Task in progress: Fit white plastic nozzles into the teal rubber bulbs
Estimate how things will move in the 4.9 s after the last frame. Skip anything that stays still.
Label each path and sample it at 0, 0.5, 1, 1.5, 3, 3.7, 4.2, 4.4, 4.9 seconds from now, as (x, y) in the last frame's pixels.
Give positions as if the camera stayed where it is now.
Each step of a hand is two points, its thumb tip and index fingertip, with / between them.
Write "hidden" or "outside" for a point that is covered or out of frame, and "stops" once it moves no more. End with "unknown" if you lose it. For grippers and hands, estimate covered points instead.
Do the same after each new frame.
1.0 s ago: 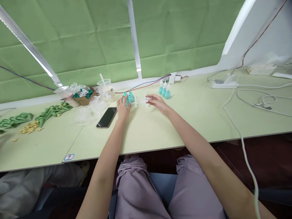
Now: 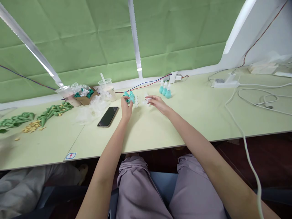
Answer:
teal rubber bulb: (128, 102) (144, 111) (143, 107) (140, 106) (140, 105) (152, 100) (156, 98) (156, 98) (164, 93)
white plastic nozzle with clear cap: (148, 100) (151, 97) (150, 98) (147, 101) (146, 100) (157, 93) (160, 89) (159, 89) (165, 85)
left hand: (131, 101)/(129, 98) (149, 107)/(147, 107) (148, 107)/(147, 107) (145, 105)/(142, 104) (145, 103)/(144, 101) (130, 97)/(131, 97) (128, 98)/(129, 99) (128, 98)/(129, 99) (130, 98)/(132, 99)
right hand: (147, 101)/(145, 98) (152, 94)/(150, 94) (149, 97)/(148, 96) (146, 103)/(146, 101) (146, 101)/(146, 91) (148, 100)/(150, 98) (153, 97)/(155, 96) (153, 97)/(156, 97) (162, 93)/(164, 93)

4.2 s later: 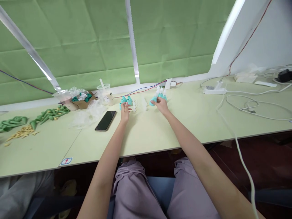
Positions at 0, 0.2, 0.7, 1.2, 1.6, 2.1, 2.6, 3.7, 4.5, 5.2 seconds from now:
teal rubber bulb: (153, 102) (153, 102) (161, 98) (168, 101) stops
white plastic nozzle with clear cap: (157, 94) (156, 94) (162, 91) (168, 94) stops
left hand: (126, 102)/(128, 103) (126, 102)/(128, 103) (128, 103)/(130, 103) (129, 103)/(131, 104) (130, 103)/(132, 104) (131, 103)/(133, 105) (131, 103)/(133, 104) (131, 105)/(130, 103) (132, 106)/(132, 105) (139, 110)/(139, 108)
right hand: (150, 101)/(152, 101) (150, 101)/(153, 102) (158, 98)/(160, 98) (166, 103)/(167, 100) (166, 103)/(168, 99) (165, 99)/(171, 92) (148, 107)/(145, 100) (150, 104)/(147, 103) (138, 105)/(138, 107) (140, 107)/(140, 107)

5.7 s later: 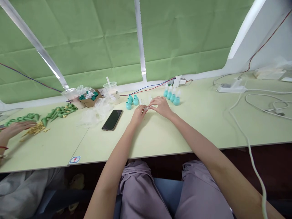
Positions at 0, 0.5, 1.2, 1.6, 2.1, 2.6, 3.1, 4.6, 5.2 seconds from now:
white plastic nozzle: (147, 108) (147, 107) (147, 107) (147, 108) (147, 109) (147, 108) (141, 106) (138, 106) (138, 106)
left hand: (147, 110)/(148, 108) (148, 108)/(148, 106) (148, 107)/(147, 106) (149, 107)/(149, 105) (147, 110)/(148, 108) (148, 109)/(148, 107) (143, 107)/(143, 104) (141, 109)/(140, 105) (137, 106)/(138, 103)
right hand: (148, 107)/(148, 108) (148, 106)/(149, 106) (148, 105)/(146, 104) (148, 106)/(146, 106) (148, 107)/(148, 107) (147, 105)/(147, 104) (159, 103)/(156, 98) (140, 104)/(140, 105) (144, 102)/(142, 103)

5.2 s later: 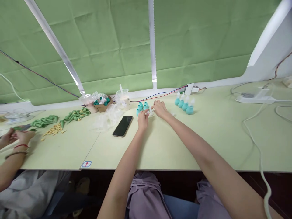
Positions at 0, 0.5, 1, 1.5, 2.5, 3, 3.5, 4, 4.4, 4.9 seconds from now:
white plastic nozzle: (149, 113) (148, 113) (149, 114) (155, 117) (159, 115) (161, 116) (161, 117) (158, 114) stops
left hand: (148, 113)/(149, 110) (149, 114)/(148, 111) (151, 116)/(151, 113) (155, 119)/(156, 118) (159, 115)/(158, 115) (160, 117)/(160, 118) (161, 119)/(162, 119) (159, 114)/(158, 111) (158, 115)/(158, 113) (158, 116)/(159, 116)
right hand: (154, 109)/(152, 110) (154, 109)/(154, 110) (152, 108)/(152, 108) (157, 115)/(157, 117) (160, 116)/(160, 114) (161, 119)/(162, 116) (161, 120)/(163, 117) (158, 113)/(159, 113) (159, 113)/(158, 113) (159, 116)/(158, 114)

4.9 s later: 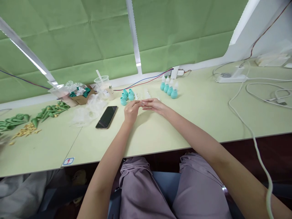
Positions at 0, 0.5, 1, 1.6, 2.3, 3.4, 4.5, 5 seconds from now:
clear plastic nozzle cap: hidden (159, 99) (158, 99) (158, 99) (146, 101) (147, 104) (147, 105) (146, 107)
right hand: (142, 103)/(141, 102) (141, 104)/(141, 103) (141, 101)/(142, 101) (157, 100)/(157, 97) (146, 103)/(144, 102) (148, 106)/(145, 108) (147, 108)/(146, 110) (145, 108)/(144, 110)

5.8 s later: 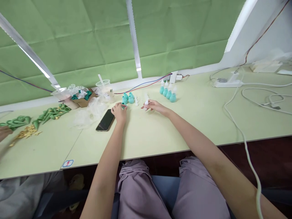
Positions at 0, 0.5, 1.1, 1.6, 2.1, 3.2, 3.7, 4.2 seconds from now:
teal rubber bulb: (123, 106) (139, 110) (140, 110) (141, 110) (141, 111) (141, 112) (140, 110) (140, 108)
white plastic nozzle: (146, 104) (148, 100) (148, 104) (148, 107) (147, 108) (146, 109) (146, 107) (138, 101)
clear plastic nozzle cap: (147, 100) (150, 98) (150, 102) (151, 105) (149, 107) (149, 107) (148, 105) (136, 97)
left hand: (126, 107)/(125, 107) (139, 109)/(140, 104) (145, 111)/(144, 107) (145, 111)/(145, 108) (145, 113)/(145, 111) (146, 113)/(146, 112) (147, 110)/(145, 107) (139, 101)/(140, 101)
right hand: (144, 106)/(144, 105) (146, 103)/(146, 102) (145, 106)/(146, 103) (146, 109)/(147, 106) (146, 110)/(146, 109) (144, 110)/(145, 110) (143, 108)/(143, 105) (138, 111)/(136, 103)

